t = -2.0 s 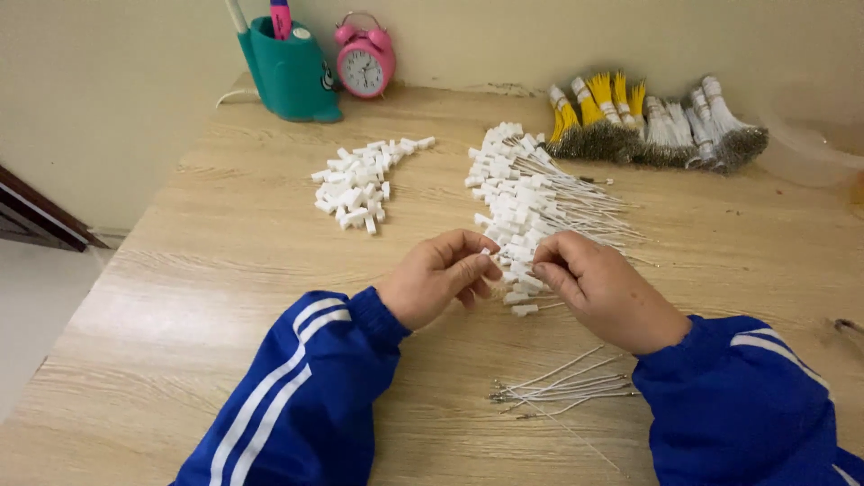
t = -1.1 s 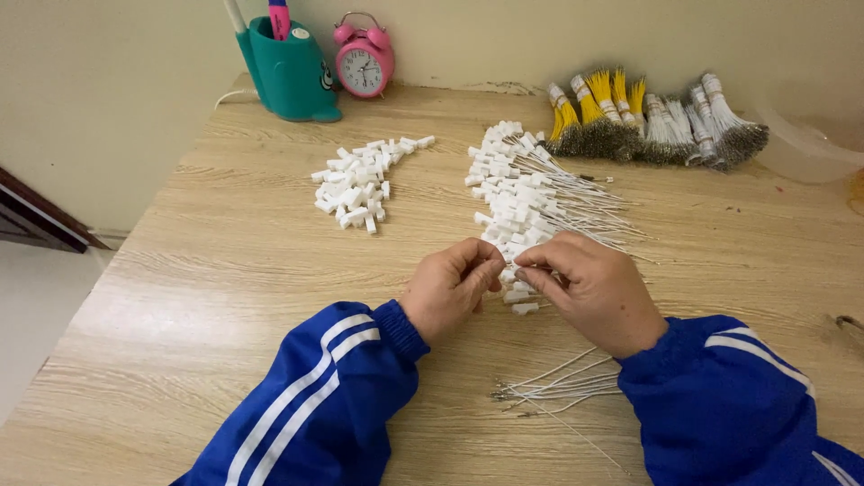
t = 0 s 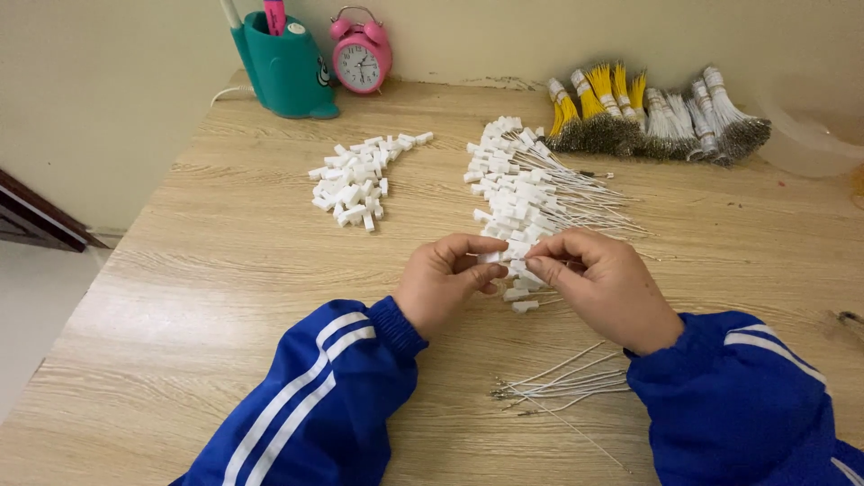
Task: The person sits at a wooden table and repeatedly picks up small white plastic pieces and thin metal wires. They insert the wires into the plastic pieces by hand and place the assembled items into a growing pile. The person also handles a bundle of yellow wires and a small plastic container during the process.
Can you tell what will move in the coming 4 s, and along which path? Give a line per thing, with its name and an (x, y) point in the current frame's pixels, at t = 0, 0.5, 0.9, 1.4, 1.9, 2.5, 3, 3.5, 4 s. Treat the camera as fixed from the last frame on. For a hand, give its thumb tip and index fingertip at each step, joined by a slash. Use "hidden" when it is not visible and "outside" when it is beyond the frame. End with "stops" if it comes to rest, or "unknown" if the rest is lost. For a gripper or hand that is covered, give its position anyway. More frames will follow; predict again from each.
white plastic connector: (491, 257) (501, 258) (502, 261) (506, 264) (510, 262) (511, 239) (533, 249) hidden hidden
thin white wire: (543, 259) (544, 258) (543, 264) (540, 268) (544, 267) (549, 246) (569, 253) hidden hidden
left hand: (498, 271)/(501, 245) (491, 259)/(505, 252) (490, 259)/(504, 252) (498, 264)/(503, 253) (500, 262)/(504, 251) (503, 243)/(503, 221) (376, 220)/(356, 204) (400, 227)/(394, 207) (412, 233)/(406, 206)
right hand: (532, 259)/(531, 258) (534, 259)/(533, 258) (535, 265)/(534, 264) (525, 268)/(526, 269) (529, 266)/(525, 267) (532, 240)/(532, 241) (550, 251)/(550, 240) (513, 402)/(534, 381) (515, 374)/(531, 370)

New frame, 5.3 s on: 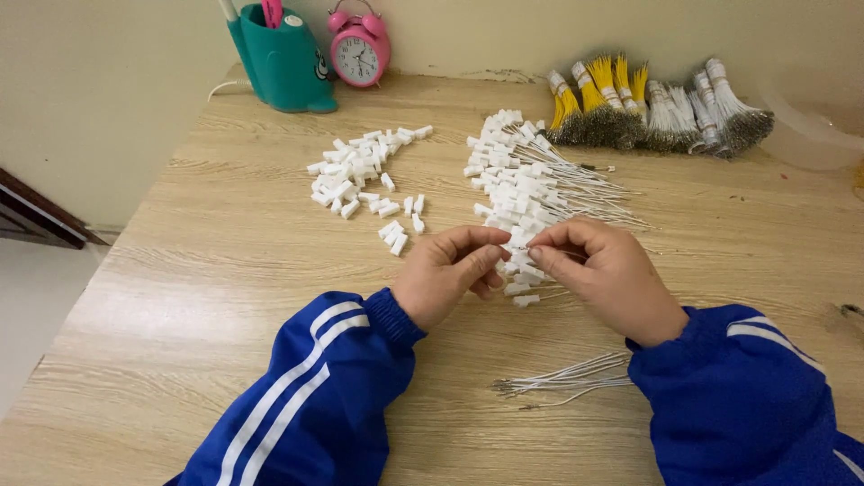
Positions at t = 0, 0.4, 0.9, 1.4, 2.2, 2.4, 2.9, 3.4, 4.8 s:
left hand: (497, 252)/(504, 237) (504, 259)/(509, 251) (501, 252)/(504, 255) (504, 255)/(506, 254) (493, 251)/(505, 236) (494, 256)/(508, 240) (499, 264)/(502, 244) (501, 259)/(498, 241) (431, 214)/(430, 212)
right hand: (536, 252)/(532, 247) (531, 257)/(528, 246) (524, 256)/(521, 250) (527, 252)/(521, 257) (536, 260)/(533, 256) (533, 259)/(532, 258) (533, 262)/(533, 263) (528, 257)/(526, 261) (538, 387)/(547, 366)

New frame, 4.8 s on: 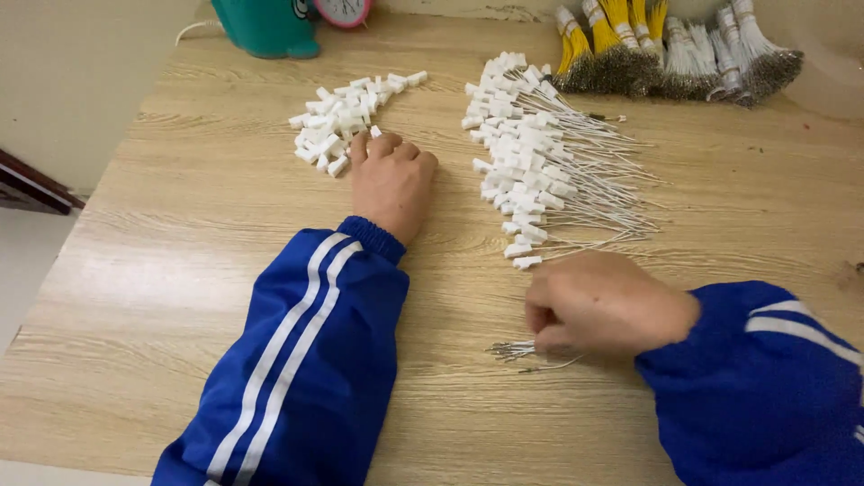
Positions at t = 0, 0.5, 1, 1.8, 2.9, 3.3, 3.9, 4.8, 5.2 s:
white plastic connector: hidden hidden (472, 171) (487, 182) (508, 200) (510, 201) (504, 196) (514, 207) (509, 203)
thin white wire: hidden hidden (517, 313) (535, 251) (554, 205) (556, 201) (559, 204) (559, 211) (561, 213)
left hand: (426, 170)/(424, 168) (432, 168)/(443, 156) (476, 177)/(476, 162) (490, 190)/(499, 169) (512, 208)/(523, 187) (514, 215)/(521, 185) (494, 190)/(516, 185) (502, 189)/(519, 197) (498, 181)/(515, 191)
right hand: (538, 350)/(548, 328) (525, 328)/(543, 321) (527, 316)/(532, 310) (541, 251)/(530, 250) (548, 209)/(543, 207) (552, 197)/(546, 201) (552, 202)/(546, 206) (544, 209)/(545, 213) (541, 207)/(543, 212)

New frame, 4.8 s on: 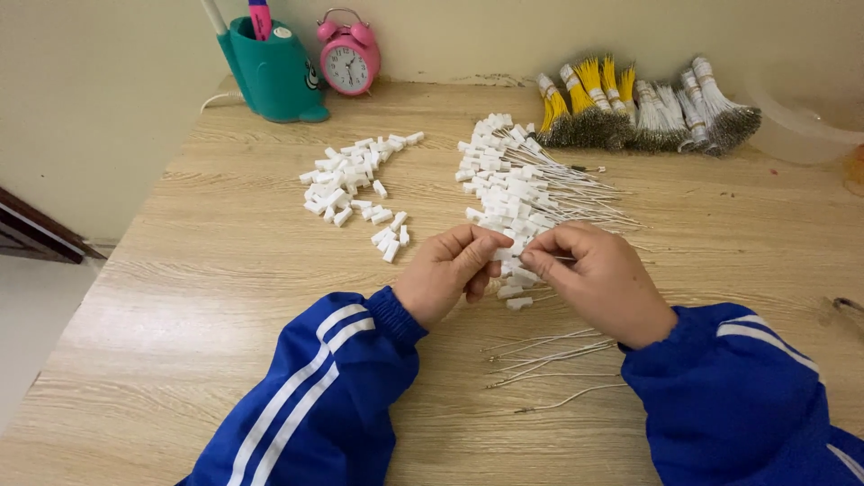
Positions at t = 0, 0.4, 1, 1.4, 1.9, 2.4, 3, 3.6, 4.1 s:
white plastic connector: (502, 252) (498, 249) (493, 248) (496, 249) (502, 250) (507, 251) (509, 251) (529, 227) hidden
thin white wire: (543, 255) (544, 257) (546, 255) (545, 255) (546, 257) (542, 253) (544, 258) (562, 232) hidden
left hand: (490, 236)/(507, 243) (487, 229)/(503, 238) (480, 227)/(495, 237) (485, 230)/(498, 239) (491, 234)/(502, 241) (496, 236)/(503, 244) (497, 239)/(502, 248) (412, 226)/(398, 219) (413, 237)/(407, 230)
right hand: (528, 254)/(530, 257) (526, 252)/(528, 256) (531, 251)/(531, 252) (534, 250)/(531, 253) (526, 257)/(524, 259) (526, 248)/(523, 254) (529, 254)/(525, 256) (543, 233)/(544, 223) (512, 345)/(523, 341)

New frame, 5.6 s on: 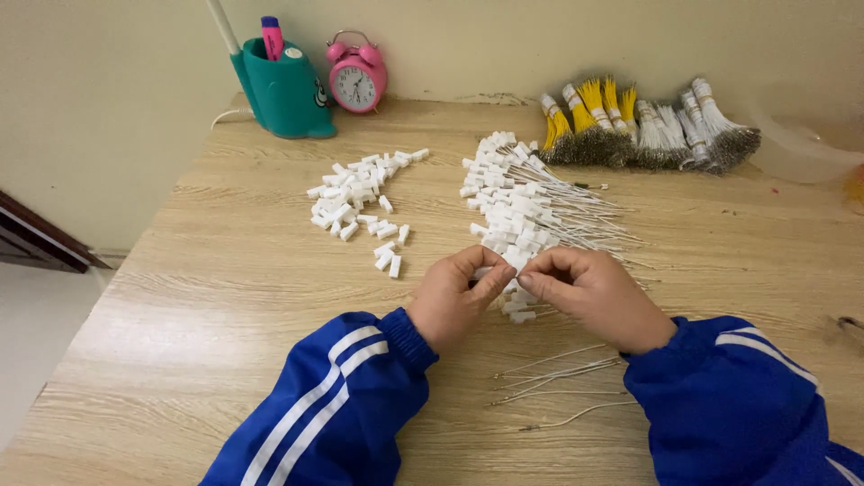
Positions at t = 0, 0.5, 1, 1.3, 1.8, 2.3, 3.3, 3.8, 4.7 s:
white plastic connector: (483, 273) (492, 256) (503, 268) (507, 272) (514, 277) (516, 271) hidden hidden hidden
thin white wire: (529, 278) (540, 263) (545, 271) (545, 274) (549, 279) (551, 275) hidden hidden hidden
left hand: (510, 269)/(509, 273) (490, 265)/(508, 243) (495, 266)/(506, 259) (499, 269)/(510, 262) (506, 277)/(513, 267) (507, 270)/(512, 261) (398, 237)/(398, 237) (419, 241)/(420, 238) (513, 277)/(514, 271)
right hand: (524, 276)/(520, 279) (538, 258)/(531, 259) (534, 267)/(532, 273) (533, 270)/(531, 277) (531, 273)/(528, 281) (533, 269)/(528, 273) (529, 328)/(531, 329) (510, 368)/(528, 364) (531, 273)/(526, 282)

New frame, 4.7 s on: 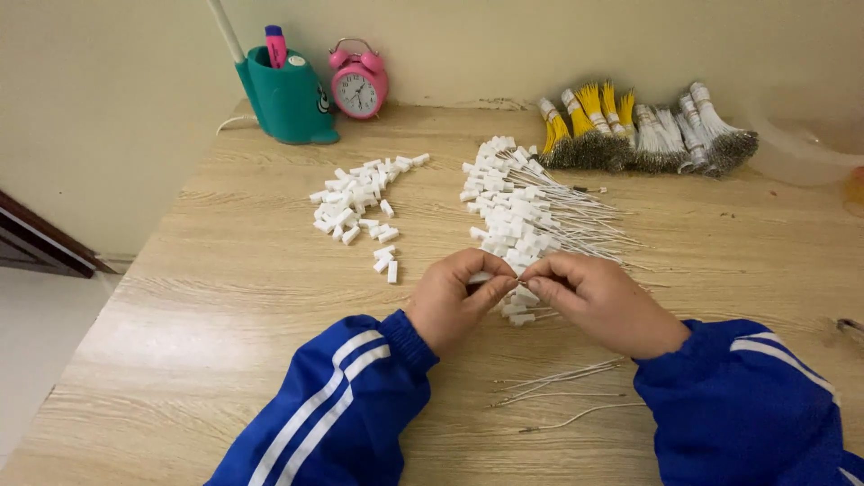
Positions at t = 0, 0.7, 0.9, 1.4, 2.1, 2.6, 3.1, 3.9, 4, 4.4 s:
white plastic connector: (481, 277) (485, 252) (490, 253) (512, 265) (499, 261) (501, 257) (502, 259) (511, 265) stops
thin white wire: (529, 281) (540, 265) (538, 264) (532, 265) (533, 269) (530, 270) (531, 272) (537, 271) stops
left hand: (514, 280)/(514, 274) (484, 259)/(500, 235) (487, 255)/(502, 246) (500, 265)/(516, 254) (504, 266)/(501, 252) (493, 255)/(499, 248) (488, 252)/(497, 248) (497, 261)/(502, 254) stops
right hand: (531, 276)/(526, 285) (542, 259)/(532, 269) (542, 259)/(530, 269) (533, 260)/(525, 274) (535, 267)/(527, 274) (531, 267)/(521, 272) (528, 271)/(526, 274) (530, 272)/(529, 271) stops

